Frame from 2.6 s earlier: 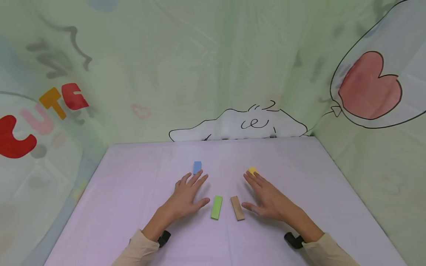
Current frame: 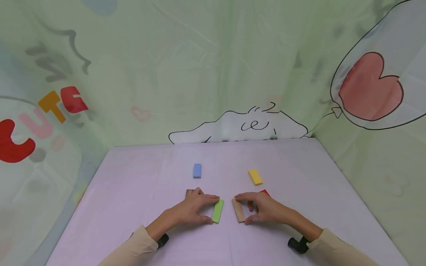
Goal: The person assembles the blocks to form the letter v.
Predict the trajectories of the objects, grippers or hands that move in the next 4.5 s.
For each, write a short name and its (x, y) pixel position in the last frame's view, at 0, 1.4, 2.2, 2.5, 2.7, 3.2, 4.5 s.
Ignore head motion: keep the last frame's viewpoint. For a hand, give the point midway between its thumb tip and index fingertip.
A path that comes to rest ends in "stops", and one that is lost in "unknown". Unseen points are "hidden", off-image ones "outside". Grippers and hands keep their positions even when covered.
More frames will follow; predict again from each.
green block: (218, 211) (216, 206) (216, 199) stops
light tan wooden block: (239, 211) (239, 203) (239, 199) (238, 198) (238, 198) (237, 198) (234, 201)
left hand: (226, 210) (225, 205) (224, 200) (224, 199) (224, 199) (225, 198) (226, 202)
right hand: (249, 210) (251, 203) (250, 200) (250, 198) (249, 198) (248, 199) (245, 202)

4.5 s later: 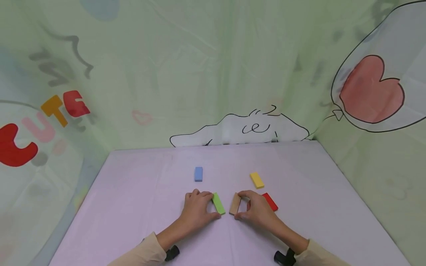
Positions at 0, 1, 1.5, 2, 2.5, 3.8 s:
left hand: (227, 205) (228, 206) (229, 207) (230, 204) (228, 200) (237, 228)
right hand: (246, 206) (245, 207) (244, 207) (245, 206) (256, 192) (266, 180)

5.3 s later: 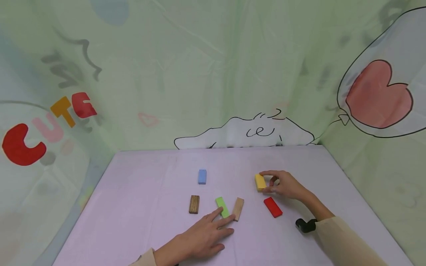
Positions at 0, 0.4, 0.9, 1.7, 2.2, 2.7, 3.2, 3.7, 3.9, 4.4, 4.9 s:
yellow block: (260, 183) (258, 180) (254, 181) (251, 182) (249, 184) (247, 185) (246, 186) (244, 188) stops
right hand: (271, 183) (268, 181) (265, 182) (262, 184) (261, 185) (259, 186) (257, 187) (256, 189) (255, 189) stops

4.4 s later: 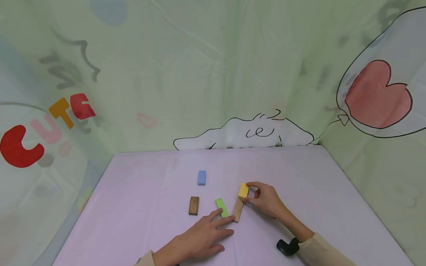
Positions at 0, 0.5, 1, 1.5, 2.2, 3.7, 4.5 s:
right hand: (255, 192) (254, 193) (254, 193) (254, 193) (256, 191) (270, 194) (273, 202)

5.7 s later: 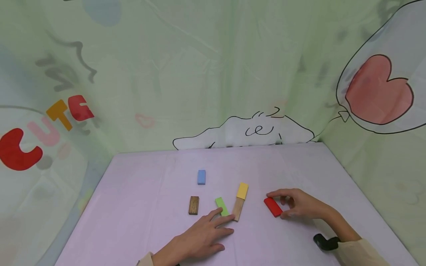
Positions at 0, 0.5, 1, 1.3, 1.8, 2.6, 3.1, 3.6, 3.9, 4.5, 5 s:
red block: (273, 207) (273, 207) (273, 207) (273, 207) (271, 195) (265, 184) (261, 180) (258, 180) (256, 178) (253, 177) (251, 177)
right hand: (282, 206) (284, 206) (284, 206) (284, 206) (283, 196) (277, 186) (273, 182) (271, 181) (269, 180) (265, 179) (264, 178)

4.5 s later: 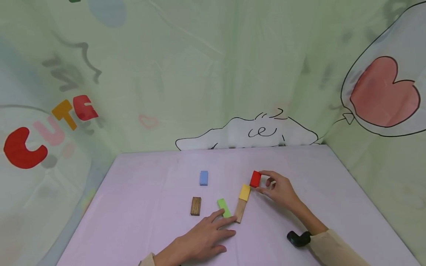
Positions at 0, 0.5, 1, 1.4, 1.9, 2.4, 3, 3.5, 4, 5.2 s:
right hand: (268, 181) (266, 180) (264, 179) (262, 179) (263, 179) (262, 180) (262, 180) (262, 181) (262, 181) (257, 186)

